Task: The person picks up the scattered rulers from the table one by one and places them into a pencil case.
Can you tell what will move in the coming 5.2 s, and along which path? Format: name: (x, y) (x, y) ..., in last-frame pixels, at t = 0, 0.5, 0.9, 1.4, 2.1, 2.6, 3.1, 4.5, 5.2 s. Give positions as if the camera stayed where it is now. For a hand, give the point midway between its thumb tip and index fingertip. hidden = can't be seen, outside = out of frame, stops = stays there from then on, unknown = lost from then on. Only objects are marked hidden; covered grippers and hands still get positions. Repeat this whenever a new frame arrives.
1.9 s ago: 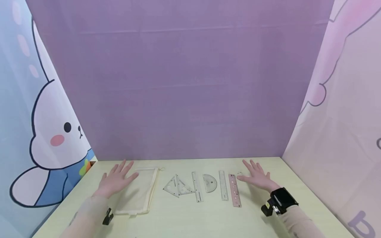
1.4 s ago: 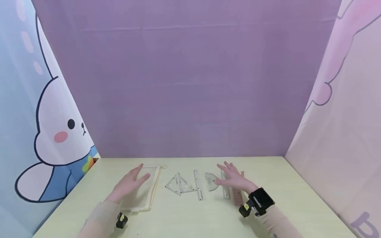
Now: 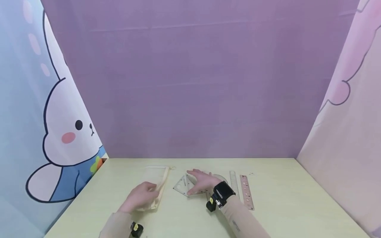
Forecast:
clear isosceles triangle ruler: (182, 185) (182, 185) (182, 185) (182, 185) (182, 185) (181, 186) (181, 185) (185, 174) (186, 172)

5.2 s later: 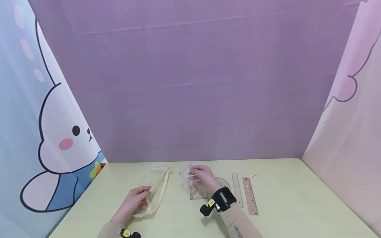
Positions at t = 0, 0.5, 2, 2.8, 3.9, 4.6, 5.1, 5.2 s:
clear isosceles triangle ruler: (188, 175) (188, 175) (186, 178) (177, 183) (160, 188) stops
right hand: (189, 170) (188, 170) (187, 174) (178, 180) (163, 184) (164, 186) (163, 190) (163, 190)

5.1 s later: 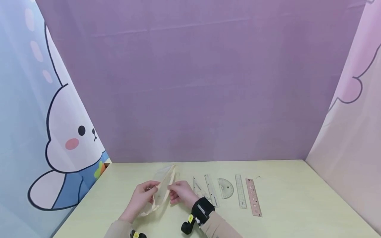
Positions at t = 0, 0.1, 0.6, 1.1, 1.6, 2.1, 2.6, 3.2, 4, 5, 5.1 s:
right hand: (166, 190) (166, 190) (166, 191) (167, 188) (186, 176) (194, 182) (194, 187) stops

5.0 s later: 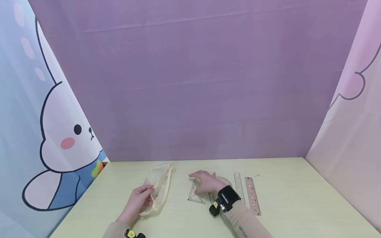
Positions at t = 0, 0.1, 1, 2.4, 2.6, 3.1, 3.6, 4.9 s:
clear long triangle ruler: (195, 193) (195, 193) (196, 190) (196, 194) (196, 193) (196, 187) (196, 183) (198, 182)
right hand: (191, 185) (191, 185) (195, 183) (196, 185) (195, 182) (194, 176) (192, 179) (196, 176)

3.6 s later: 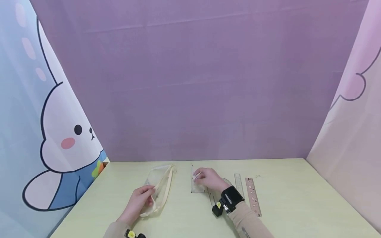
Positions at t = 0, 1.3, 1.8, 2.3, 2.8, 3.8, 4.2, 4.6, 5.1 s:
clear long triangle ruler: (196, 183) (198, 183) (199, 182) (199, 181) (193, 183) (180, 184) (175, 185) (170, 187) (168, 192)
right hand: (193, 179) (197, 177) (197, 175) (199, 174) (193, 176) (180, 178) (175, 179) (170, 182) (166, 187)

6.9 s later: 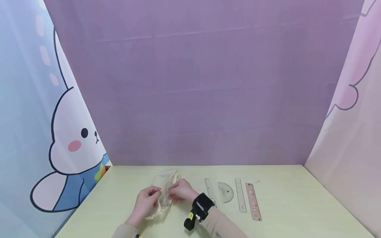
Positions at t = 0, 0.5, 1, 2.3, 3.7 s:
right hand: (166, 193) (166, 195) (182, 190) (207, 176) (211, 177)

